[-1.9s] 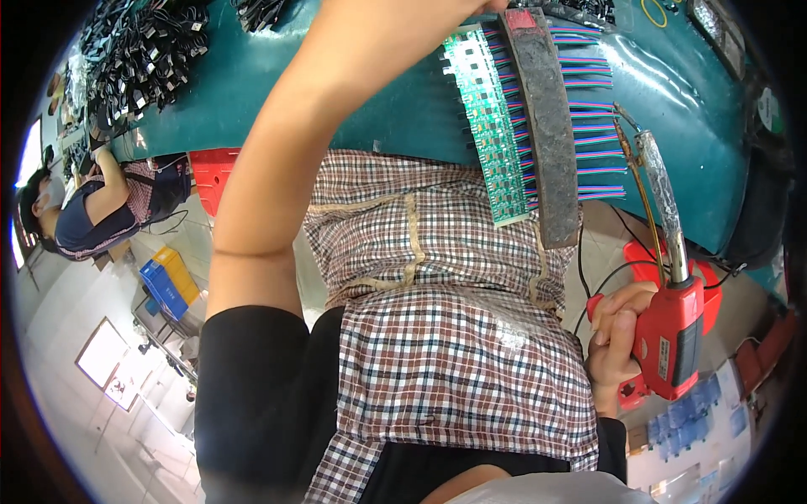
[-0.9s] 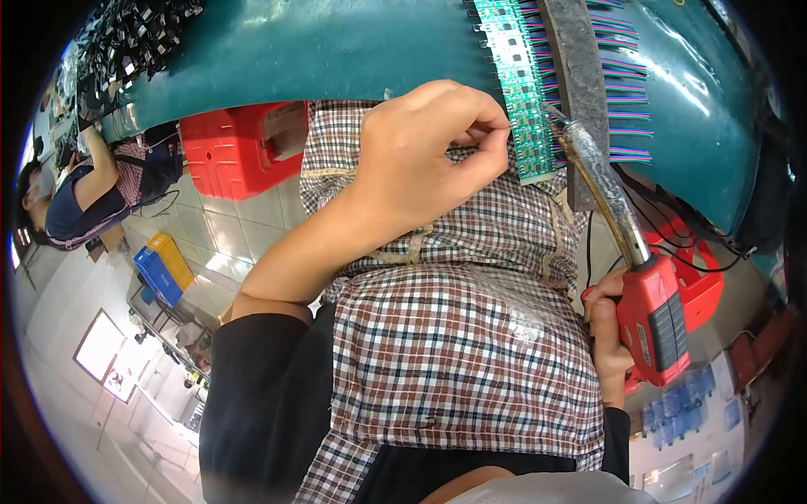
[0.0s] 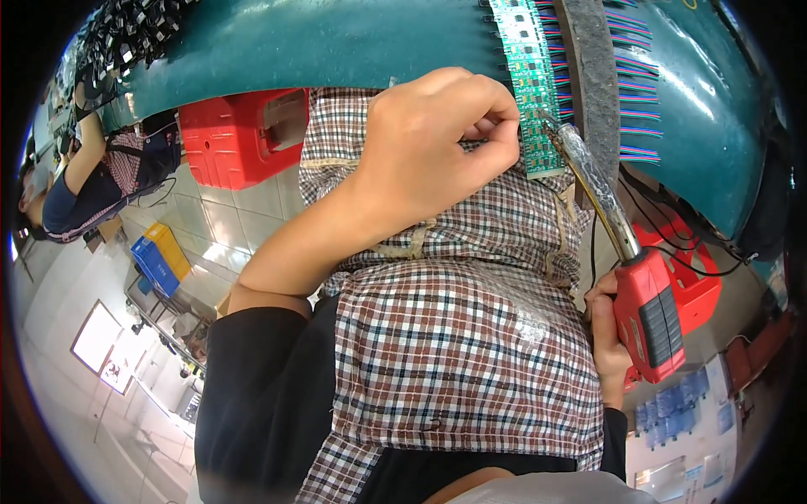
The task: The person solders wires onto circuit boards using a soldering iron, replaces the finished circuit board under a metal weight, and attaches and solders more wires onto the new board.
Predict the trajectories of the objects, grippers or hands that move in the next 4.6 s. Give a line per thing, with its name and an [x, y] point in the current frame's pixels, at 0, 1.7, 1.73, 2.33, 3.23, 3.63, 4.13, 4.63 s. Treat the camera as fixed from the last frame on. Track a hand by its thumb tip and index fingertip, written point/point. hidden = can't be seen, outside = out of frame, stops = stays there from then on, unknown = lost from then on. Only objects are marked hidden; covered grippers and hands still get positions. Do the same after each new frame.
left hand: [498, 122]/[506, 114] [483, 42]/[485, 30] [481, 1]/outside outside outside [500, 121]/[507, 109] stops
right hand: [582, 297]/[594, 284] [621, 284]/[624, 286] [622, 283]/[625, 285] [619, 279]/[628, 275] [623, 281]/[627, 282] [615, 290]/[617, 291] [590, 297]/[597, 284] [579, 298]/[589, 284]

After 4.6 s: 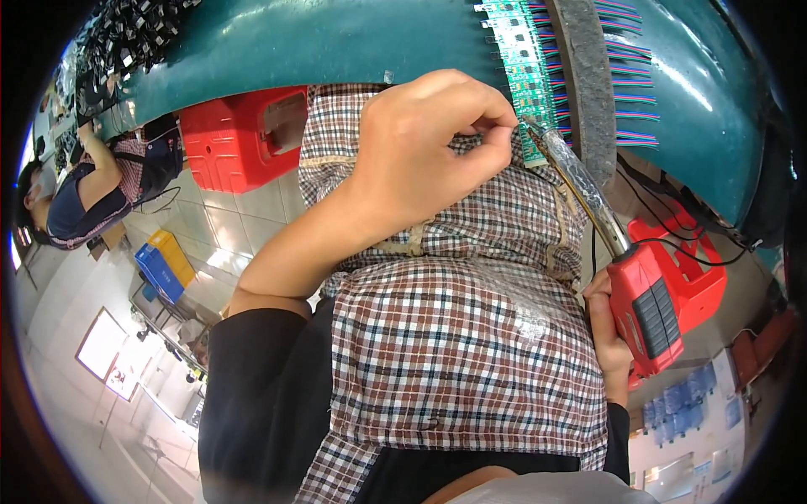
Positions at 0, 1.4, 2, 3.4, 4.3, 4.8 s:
right hand: [579, 297]/[589, 282] [580, 302]/[591, 285] [616, 292]/[622, 296] [627, 284]/[624, 291] [593, 303]/[596, 299] [575, 304]/[586, 283]

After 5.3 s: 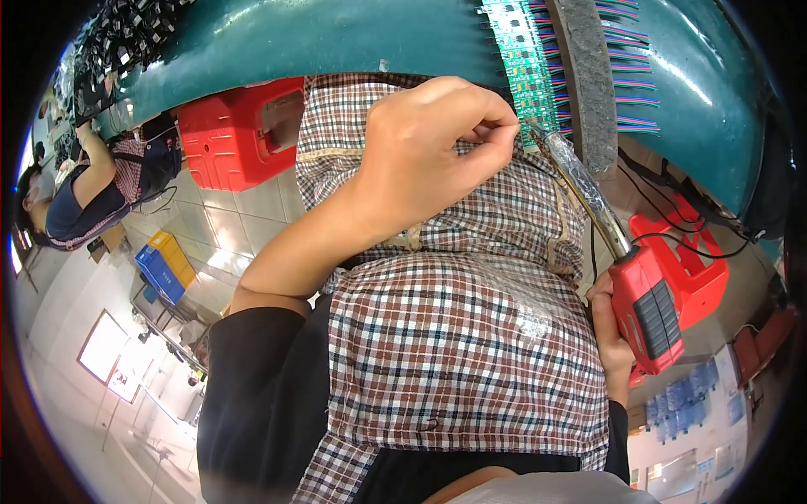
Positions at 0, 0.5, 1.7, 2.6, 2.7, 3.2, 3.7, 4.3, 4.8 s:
right hand: [582, 298]/[594, 279] [583, 298]/[597, 279] [588, 285]/[602, 264] [580, 289]/[596, 269] [583, 293]/[595, 275] [599, 288]/[605, 279] [584, 289]/[596, 271] [603, 282]/[605, 280] [585, 289]/[600, 268]

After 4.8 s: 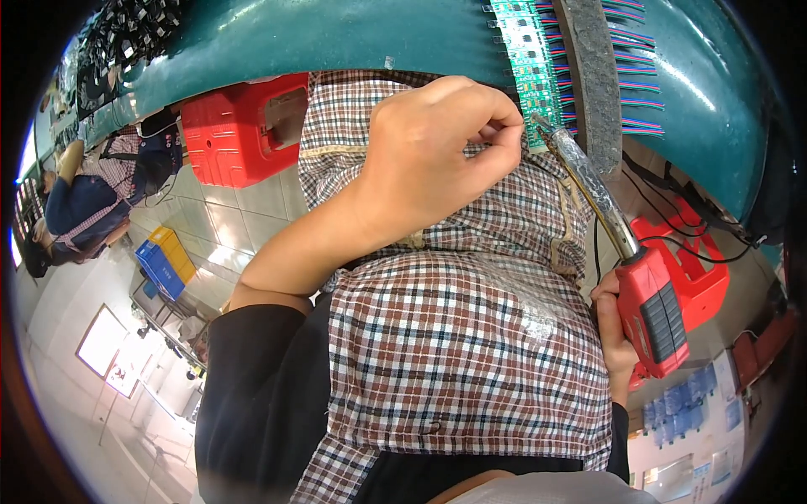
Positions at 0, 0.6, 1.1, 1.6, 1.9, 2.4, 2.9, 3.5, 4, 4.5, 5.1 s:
left hand: [504, 128]/[509, 122] [501, 127]/[506, 121] [498, 145]/[496, 134] [459, 4]/outside unknown
right hand: [586, 298]/[602, 277] [609, 289]/[617, 287] [750, 234]/[754, 217] unknown

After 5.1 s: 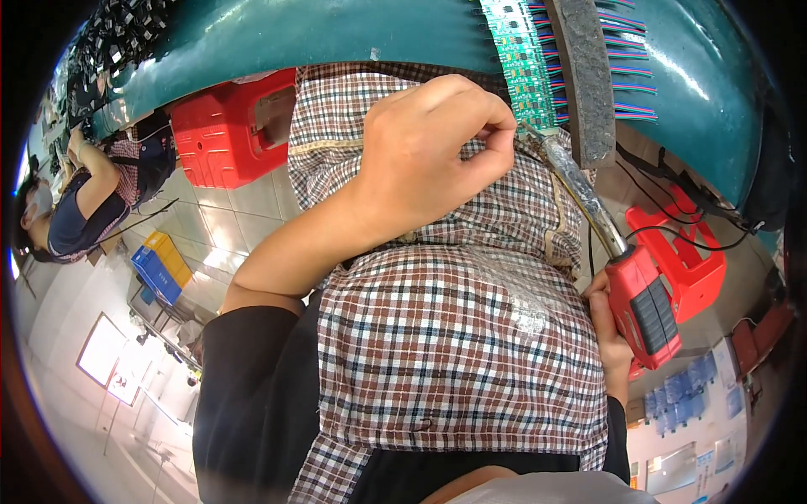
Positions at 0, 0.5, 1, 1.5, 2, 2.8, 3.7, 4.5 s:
left hand: [494, 127]/[500, 122] [491, 126]/[497, 121] [493, 128]/[499, 123] [487, 112]/[489, 103] outside outside outside outside
right hand: [579, 298]/[591, 279] [577, 300]/[590, 281] [591, 301]/[602, 285] [646, 268]/[654, 258] [676, 253]/[684, 235] [657, 210]/[666, 197] [629, 221]/[637, 215] [633, 229]/[645, 224]

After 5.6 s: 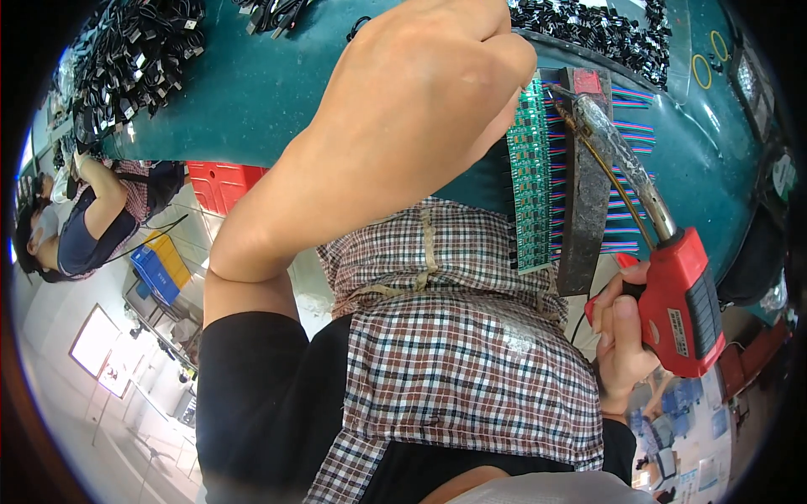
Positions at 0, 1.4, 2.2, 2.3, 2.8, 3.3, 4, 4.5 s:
black bundled USB cable: [359, 28] [371, 35] [390, 58] stops
black bundled USB cable: hidden hidden outside outside [500, 146] [510, 177] [474, 90] hidden
left hand: [502, 80]/[498, 71] [508, 98]/[505, 85] outside outside [548, 156]/[545, 148] [563, 193]/[557, 180] [498, 89]/[494, 82] [522, 78]/[508, 70]
right hand: [611, 298]/[622, 271] [622, 291]/[628, 288] [623, 294]/[630, 290] [628, 292]/[633, 289] [624, 210]/[663, 167] [595, 205]/[630, 149] [664, 261]/[688, 221] [596, 278]/[616, 250]

